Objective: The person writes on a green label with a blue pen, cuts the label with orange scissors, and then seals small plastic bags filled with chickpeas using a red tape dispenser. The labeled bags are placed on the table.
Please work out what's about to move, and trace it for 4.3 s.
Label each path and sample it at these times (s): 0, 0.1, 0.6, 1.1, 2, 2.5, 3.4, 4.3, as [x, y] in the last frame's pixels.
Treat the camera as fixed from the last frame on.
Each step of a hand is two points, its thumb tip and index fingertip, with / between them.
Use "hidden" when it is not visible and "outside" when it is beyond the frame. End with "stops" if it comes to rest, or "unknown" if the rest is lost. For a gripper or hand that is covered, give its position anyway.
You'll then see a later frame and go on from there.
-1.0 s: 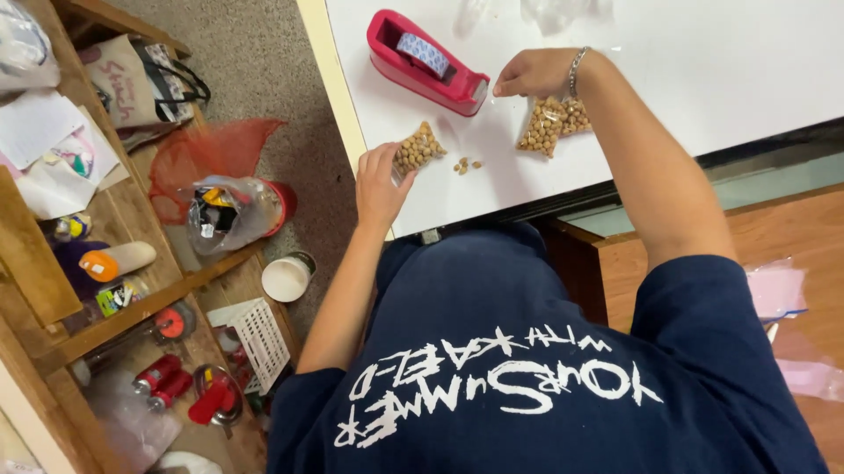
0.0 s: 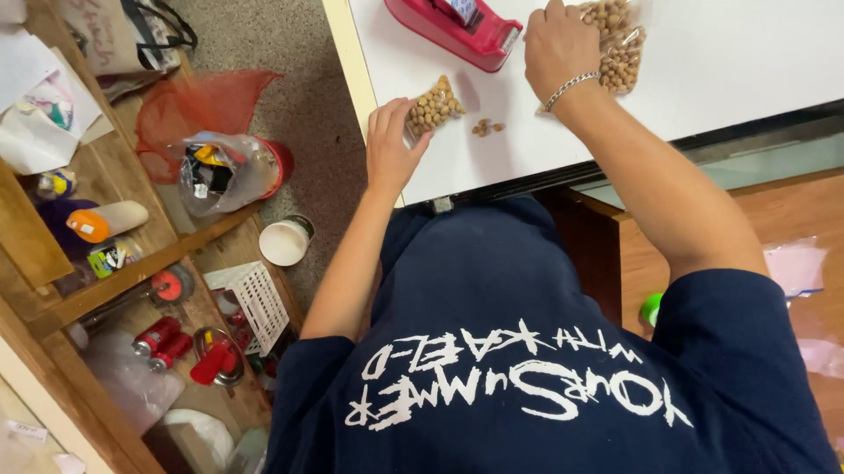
small clear bag of chickpeas: [433, 108] [433, 108] [430, 107] [430, 104] [430, 104] [426, 108] [436, 115] [425, 126]
right hand: [541, 43]/[543, 32] [561, 50]/[560, 37] [438, 107]/[441, 118] [432, 110]/[439, 120] [432, 109]/[444, 122] [429, 109]/[433, 101] [434, 129]/[414, 102] [434, 128]/[427, 91]

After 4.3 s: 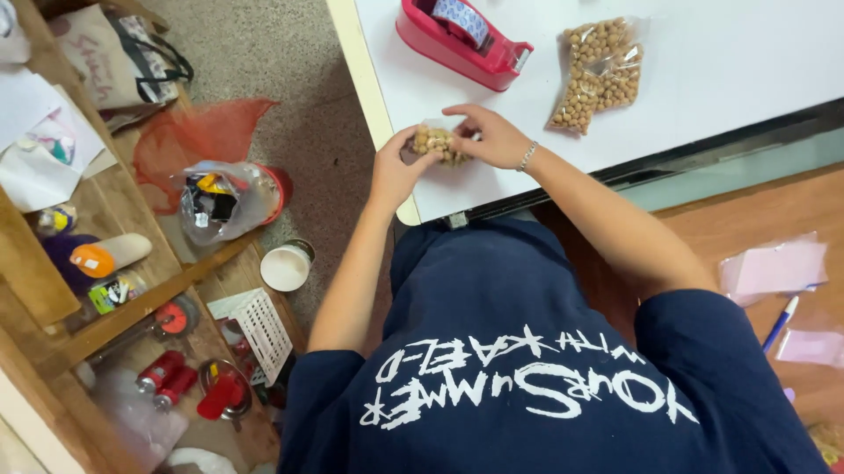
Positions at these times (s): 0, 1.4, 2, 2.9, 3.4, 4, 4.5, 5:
small clear bag of chickpeas: [439, 144] [436, 125] stops
small clear bag of chickpeas: [576, 103] [576, 103] [585, 94] [570, 142] [572, 136] [584, 120] [571, 122] [567, 142]
left hand: [444, 157]/[423, 125] [496, 157]/[479, 168] [534, 220]/[517, 227] [578, 136]/[584, 129] [577, 131]/[580, 125] [610, 111]/[607, 114] [583, 107]/[583, 108] [580, 114]/[576, 122]
right hand: [453, 144]/[444, 110] [639, 86]/[636, 75] [629, 81]/[626, 74] [605, 137]/[614, 131] [615, 134]/[614, 134] [624, 117]/[625, 120] [620, 121]/[620, 122] [615, 122]/[615, 123]

